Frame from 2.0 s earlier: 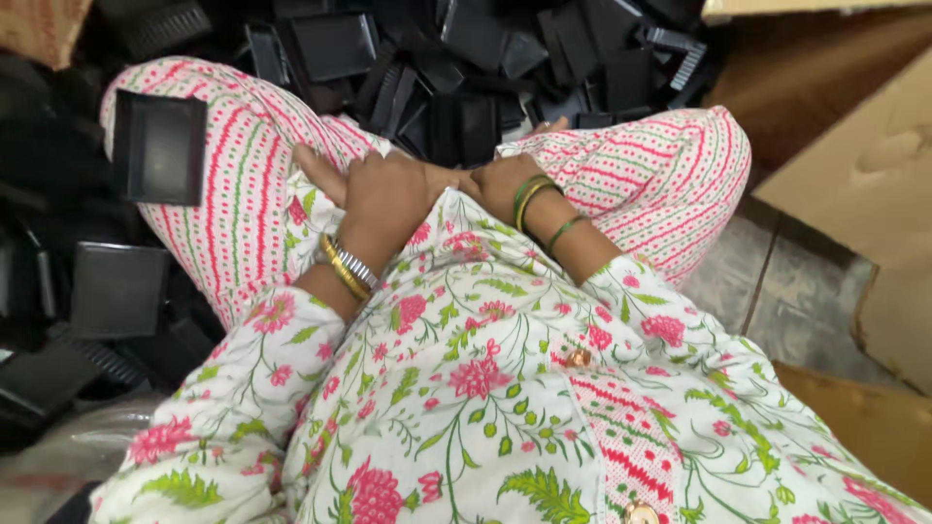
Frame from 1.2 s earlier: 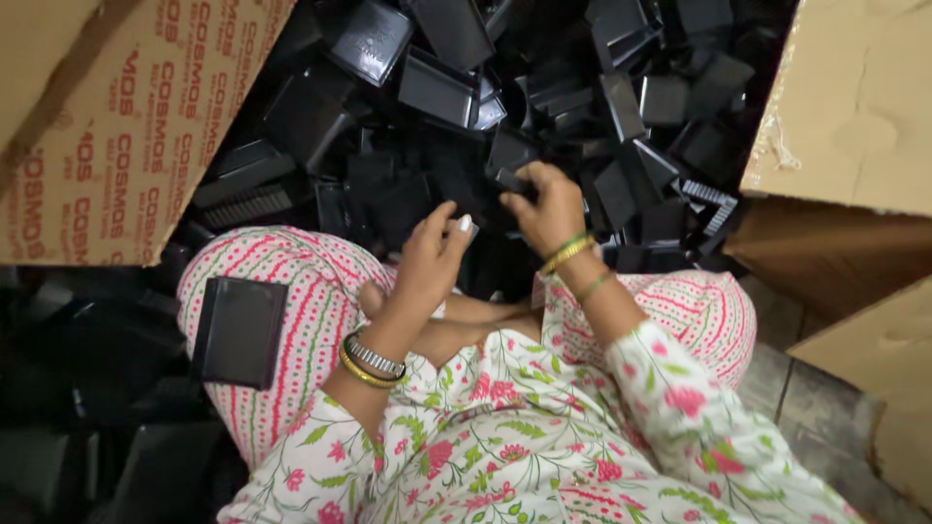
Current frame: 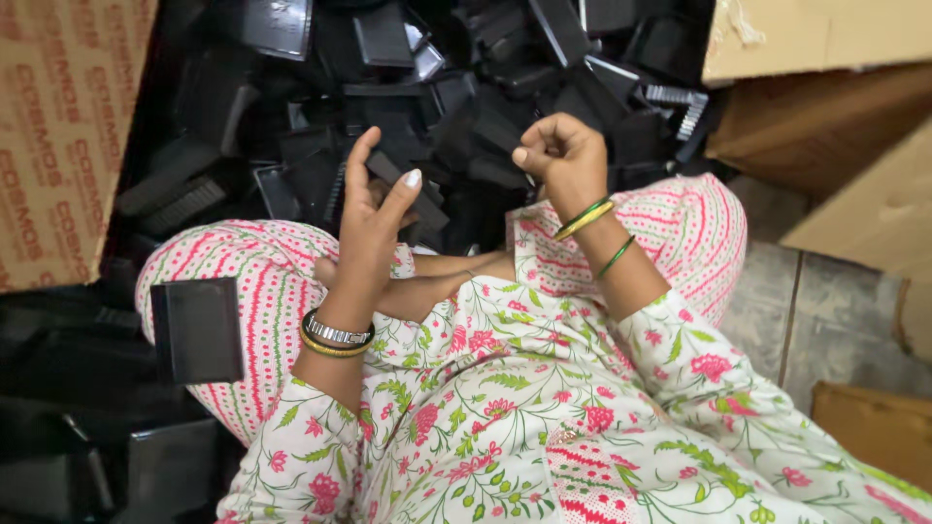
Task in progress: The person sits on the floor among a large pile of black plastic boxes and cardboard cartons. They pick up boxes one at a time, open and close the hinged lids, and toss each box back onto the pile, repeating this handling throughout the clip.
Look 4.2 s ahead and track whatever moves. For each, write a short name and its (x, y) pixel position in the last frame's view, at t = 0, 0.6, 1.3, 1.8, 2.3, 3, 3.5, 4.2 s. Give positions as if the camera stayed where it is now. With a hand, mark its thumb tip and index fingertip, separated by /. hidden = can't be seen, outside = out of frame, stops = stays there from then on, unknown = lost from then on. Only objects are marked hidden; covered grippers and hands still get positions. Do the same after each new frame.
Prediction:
black plastic box half: (408, 196) (406, 193) (446, 231) (447, 227) (763, 29) hidden hidden hidden
black embossed plastic box lid: (502, 153) (463, 203) (461, 219) (459, 221) (778, 20) hidden hidden hidden
black plastic box half: hidden hidden hidden hidden hidden (470, 102) (471, 201) (455, 206)
left hand: (412, 176)/(374, 126) (430, 209)/(412, 150) (455, 226)/(443, 174) (430, 224)/(427, 183) (377, 196)/(394, 167) (423, 190)/(427, 177) (472, 222)/(448, 155) (442, 195)/(437, 153)
right hand: (517, 149)/(528, 139) (504, 204)/(481, 197) (478, 240)/(466, 196) (451, 264)/(454, 212) (736, 69)/(728, 69) (475, 148)/(451, 126) (469, 184)/(457, 177) (492, 213)/(493, 182)

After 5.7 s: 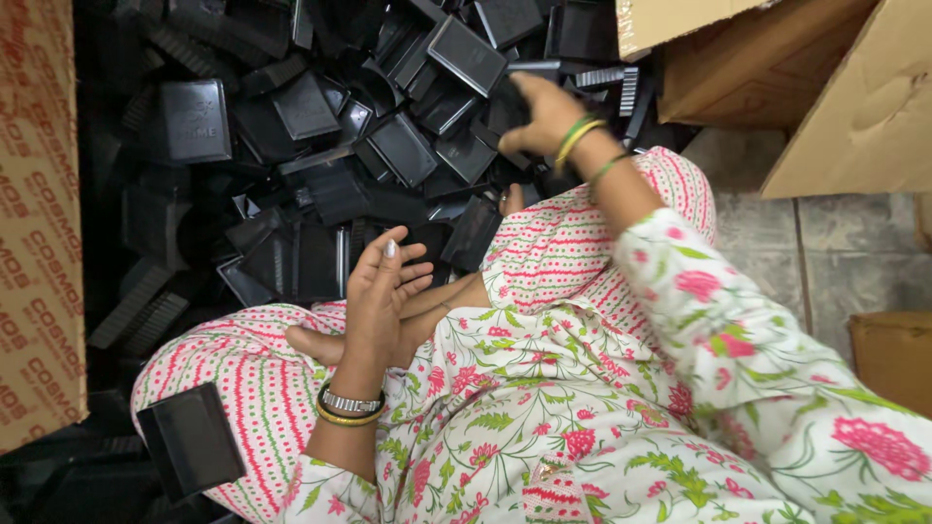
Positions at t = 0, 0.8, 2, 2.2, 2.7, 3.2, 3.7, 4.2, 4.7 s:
black ribbed plastic box: (510, 111) (417, 239) (441, 260) (441, 264) (426, 256) hidden hidden hidden hidden
black plastic box lid with logo: (466, 55) (466, 55) (466, 55) (466, 55) (466, 55) (466, 55) (433, 133) (396, 250) (394, 253)
black ribbed plastic box half: (521, 116) (521, 116) (521, 116) (521, 116) (521, 116) (521, 116) (521, 116) (513, 118) (463, 177)
left hand: (392, 246)/(404, 230) (408, 263)/(380, 211) (416, 271)/(409, 233) (413, 263)/(407, 238) (409, 251)/(406, 228) (393, 247)/(403, 228) (406, 259)/(363, 221) (382, 260)/(389, 230) (348, 246)/(365, 214)
right hand: (509, 142)/(524, 65) (427, 275)/(411, 215) (454, 281)/(421, 225) (449, 280)/(420, 239) (450, 279)/(440, 260) (641, 16)/outside (457, 178)/(452, 129) (531, 126)/(541, 94) (460, 202)/(465, 165)

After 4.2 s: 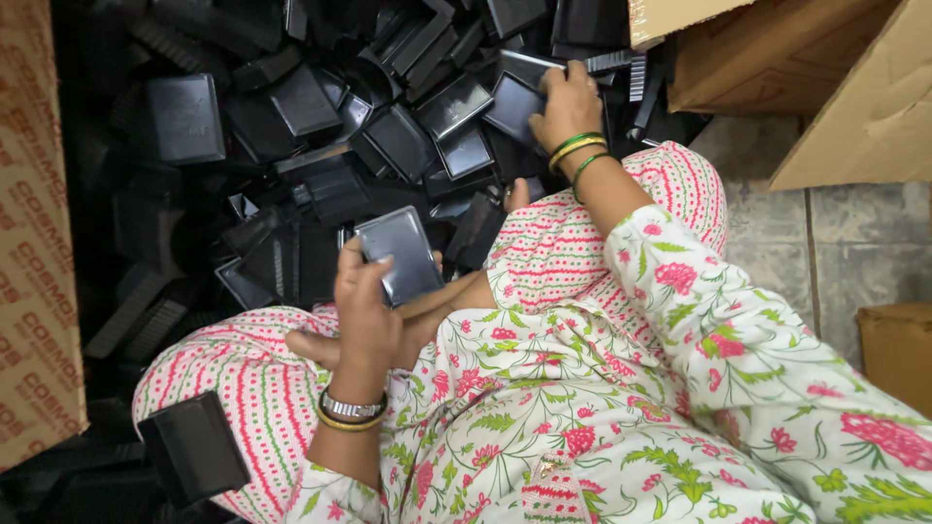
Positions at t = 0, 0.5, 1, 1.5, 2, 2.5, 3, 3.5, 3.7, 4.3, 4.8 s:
black plastic box lid with logo: (399, 255) (398, 253) (409, 254) (434, 242) hidden hidden hidden hidden hidden hidden hidden
black ribbed plastic box half: (515, 109) (466, 175) (420, 222) (440, 229) hidden hidden hidden hidden hidden hidden hidden
black plastic box half: (475, 230) (475, 230) (475, 230) (475, 230) (475, 230) (442, 241) (385, 254) (405, 245) (401, 243) (409, 252) (416, 247)
black ribbed plastic box half: (463, 151) (463, 151) (463, 151) (463, 151) (463, 151) (463, 151) (463, 151) (463, 151) (440, 176) (410, 227) (417, 245)
left hand: (384, 260)/(391, 227) (349, 245)/(365, 211) (403, 247)/(381, 205) (399, 235)/(398, 213) (375, 231)/(383, 213) (389, 230)/(404, 216) (347, 233)/(360, 203) (345, 229)/(365, 205) (353, 228)/(359, 203) (395, 236)/(378, 196) (396, 236)/(392, 206)
right hand: (534, 117)/(544, 84) (462, 199)/(467, 162) (440, 249)/(424, 214) (457, 259)/(445, 232) unknown

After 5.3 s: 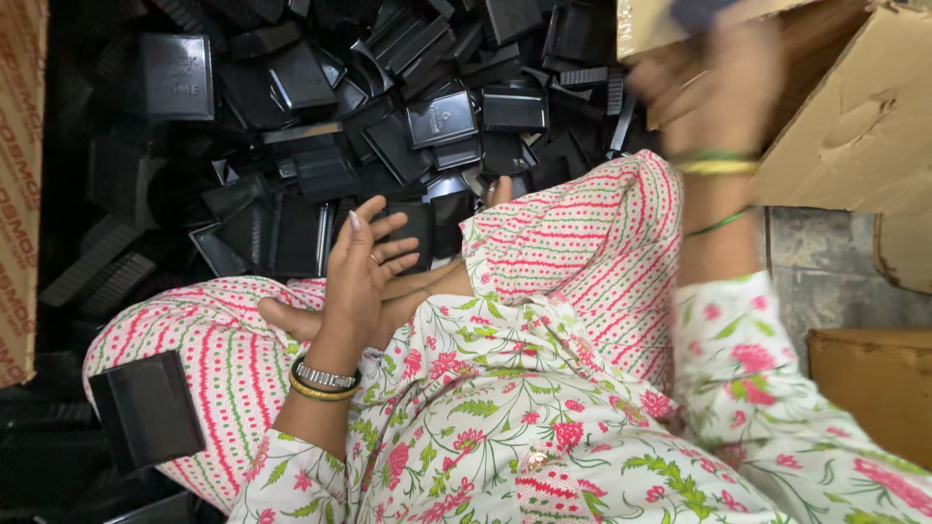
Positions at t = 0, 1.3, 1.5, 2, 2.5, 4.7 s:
black plastic box half: (408, 233) (390, 239) (392, 241) (376, 231) (412, 228) hidden
black ribbed plastic box half: (504, 151) (499, 149) (451, 146) (406, 227) (414, 196) hidden
left hand: (360, 217)/(383, 201) (343, 220)/(362, 190) (352, 217)/(375, 191) (358, 217)/(349, 181) (405, 223)/(381, 183) (331, 220)/(321, 205)
right hand: (708, 27)/(698, 37) (512, 145)/(518, 130) (473, 160)/(477, 154) (425, 251)/(412, 200) (439, 219)/(425, 184) (458, 112)/(453, 101)

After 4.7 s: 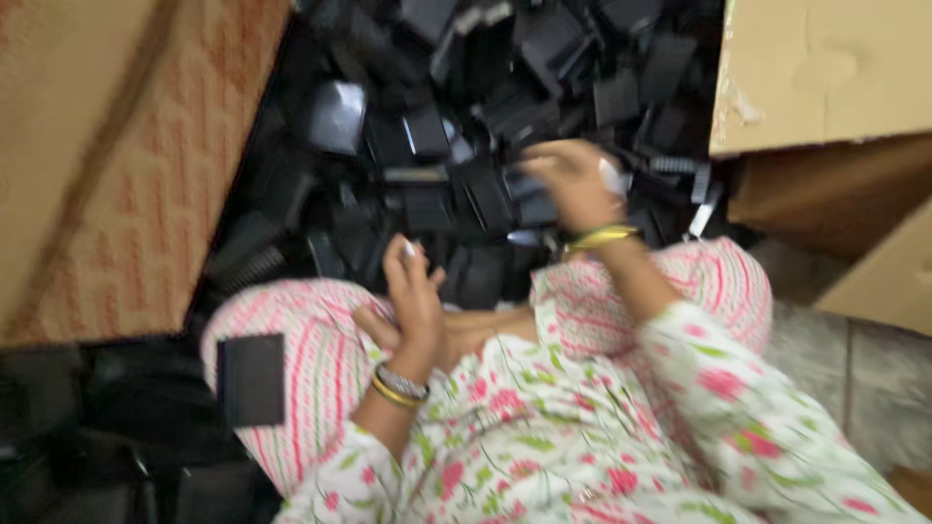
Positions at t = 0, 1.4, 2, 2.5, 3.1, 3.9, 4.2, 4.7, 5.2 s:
black plastic box tray: hidden (431, 243) (444, 223) (444, 223) (444, 223) (444, 223) (444, 223) (442, 221) (501, 261)
black plastic box half: hidden (476, 269) (495, 279) (489, 315) (489, 283) hidden hidden hidden hidden
black ribbed plastic box half: hidden hidden (523, 215) (502, 244) (501, 274) hidden hidden hidden hidden
black plastic box half: hidden hidden hidden hidden hidden hidden (516, 240) (429, 262) (459, 266)
left hand: (411, 252)/(403, 238) (440, 247)/(468, 275) (456, 257)/(472, 259) (461, 259)/(484, 235) (487, 271)/(478, 236) (424, 245)/(443, 234) (438, 249)/(458, 244) (400, 259)/(408, 238) (452, 254)/(446, 222)
right hand: (544, 178)/(541, 168) (496, 305)/(483, 232) (529, 247)/(539, 203) (521, 277)/(487, 255) (495, 310)/(490, 259) (709, 118)/(710, 120) (508, 222)/(512, 214) (472, 241)/(463, 227) (526, 244)/(520, 224)

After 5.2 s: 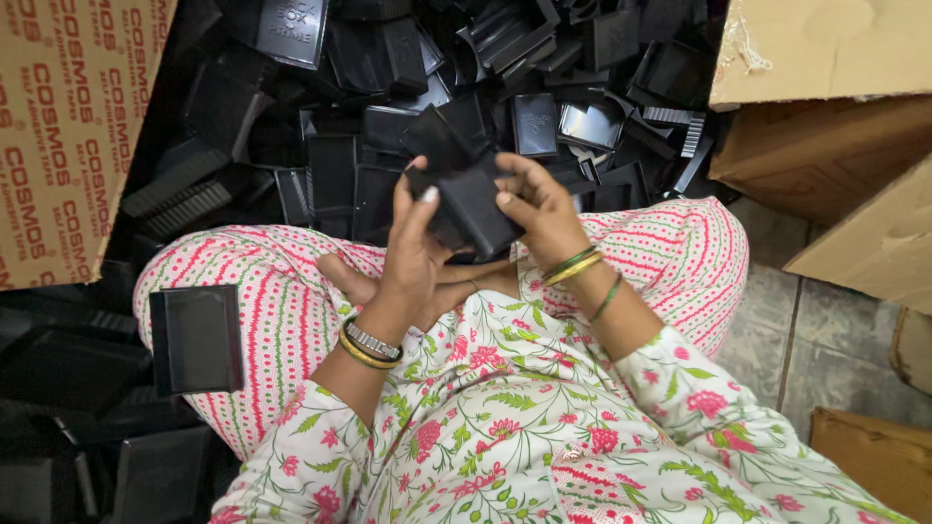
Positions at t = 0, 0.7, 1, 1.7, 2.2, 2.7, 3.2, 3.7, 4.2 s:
black plastic box tray: (481, 208) (466, 206) (496, 222) hidden hidden hidden hidden hidden hidden
black plastic box half: (434, 211) (451, 211) (489, 225) hidden hidden hidden hidden hidden hidden
black plastic box half: hidden hidden hidden hidden hidden hidden (461, 211) (440, 140) (448, 154)
left hand: (427, 198)/(419, 162) (456, 210)/(437, 172) (455, 204)/(467, 198) (355, 199)/(350, 175) (351, 189)/(342, 171) (367, 196)/(357, 178) (418, 200)/(425, 187) (420, 199)/(417, 191) (428, 201)/(420, 191)
right hand: (506, 190)/(500, 169) (473, 248)/(474, 186) (516, 239)/(506, 223) (465, 331)/(430, 296) (527, 330)/(520, 302) (482, 290)/(456, 267) (465, 210)/(463, 173) (439, 181)/(460, 105) (453, 175)/(463, 133)

